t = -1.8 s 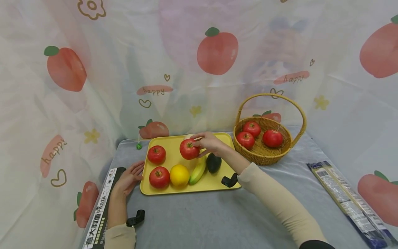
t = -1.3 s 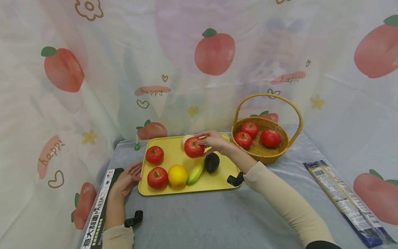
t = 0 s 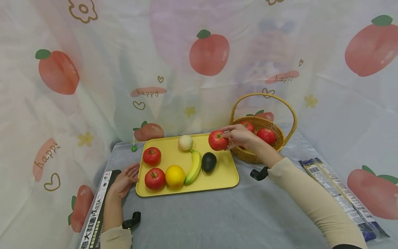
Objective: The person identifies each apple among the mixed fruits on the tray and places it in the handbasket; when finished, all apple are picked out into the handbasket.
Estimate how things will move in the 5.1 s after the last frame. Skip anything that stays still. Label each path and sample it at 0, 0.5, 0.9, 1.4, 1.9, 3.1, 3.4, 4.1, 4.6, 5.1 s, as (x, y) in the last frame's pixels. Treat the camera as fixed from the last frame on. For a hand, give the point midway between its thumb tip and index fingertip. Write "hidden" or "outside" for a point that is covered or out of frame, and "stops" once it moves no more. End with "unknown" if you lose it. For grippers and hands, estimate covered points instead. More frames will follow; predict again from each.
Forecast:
red apple: (218, 140) (227, 138) (234, 137) (240, 136) (245, 139) (246, 141) (245, 142) stops
right hand: (227, 133) (236, 132) (243, 130) (248, 130) (254, 131) (255, 135) (254, 135) (253, 139) (254, 138) (253, 128)

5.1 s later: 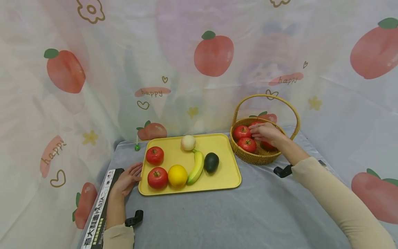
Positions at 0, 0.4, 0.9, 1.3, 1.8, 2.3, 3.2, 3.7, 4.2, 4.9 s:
right hand: (256, 129) (242, 129) (225, 130) (213, 131) (199, 134) (187, 137) (174, 143) (167, 146) stops

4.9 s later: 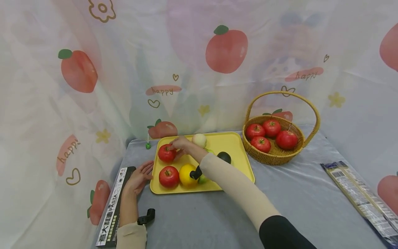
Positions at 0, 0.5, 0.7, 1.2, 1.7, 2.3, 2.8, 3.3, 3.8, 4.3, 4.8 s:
red apple: (167, 154) (172, 150) (175, 148) (183, 146) (194, 143) (206, 141) (213, 141) (220, 142) (229, 141) (239, 140) (251, 140)
right hand: (176, 147) (181, 143) (183, 142) (192, 139) (204, 137) (215, 134) (222, 135) (230, 135) (239, 134) (249, 133) (260, 134)

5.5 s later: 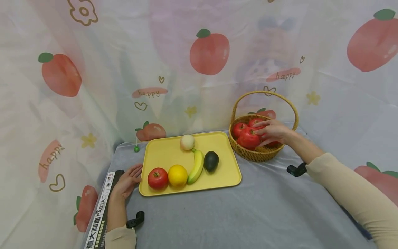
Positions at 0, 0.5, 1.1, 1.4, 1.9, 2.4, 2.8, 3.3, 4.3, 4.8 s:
red apple: (251, 138) (259, 139) (264, 140) (265, 141) stops
right hand: (260, 130) (268, 131) (273, 132) (272, 134) (272, 135) (272, 132) (263, 130) (247, 131) (210, 141) (194, 147)

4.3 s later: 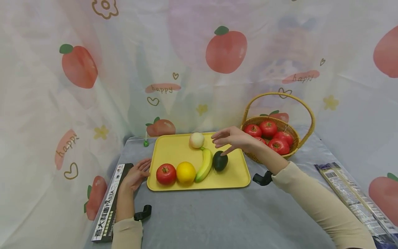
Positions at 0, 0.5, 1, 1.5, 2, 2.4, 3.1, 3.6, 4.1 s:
red apple: (166, 174) (166, 174) (166, 174) (166, 174) (166, 174) (166, 174) (167, 174) (164, 167) (167, 164)
right hand: (221, 141) (204, 146) (189, 149) (178, 151) (170, 155) (169, 162) (171, 166) (170, 159) (173, 156)

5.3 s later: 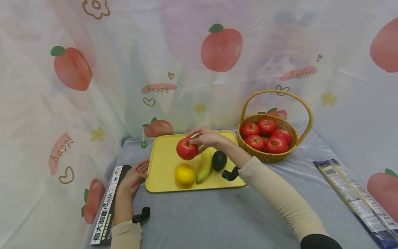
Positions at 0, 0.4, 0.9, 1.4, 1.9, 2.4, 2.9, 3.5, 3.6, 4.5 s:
red apple: (187, 149) (197, 143) (212, 140) (225, 136) (240, 130) (250, 129) (259, 127) (266, 127) stops
right hand: (194, 141) (205, 136) (220, 132) (234, 128) (248, 124) (259, 122) (267, 120) (275, 120) stops

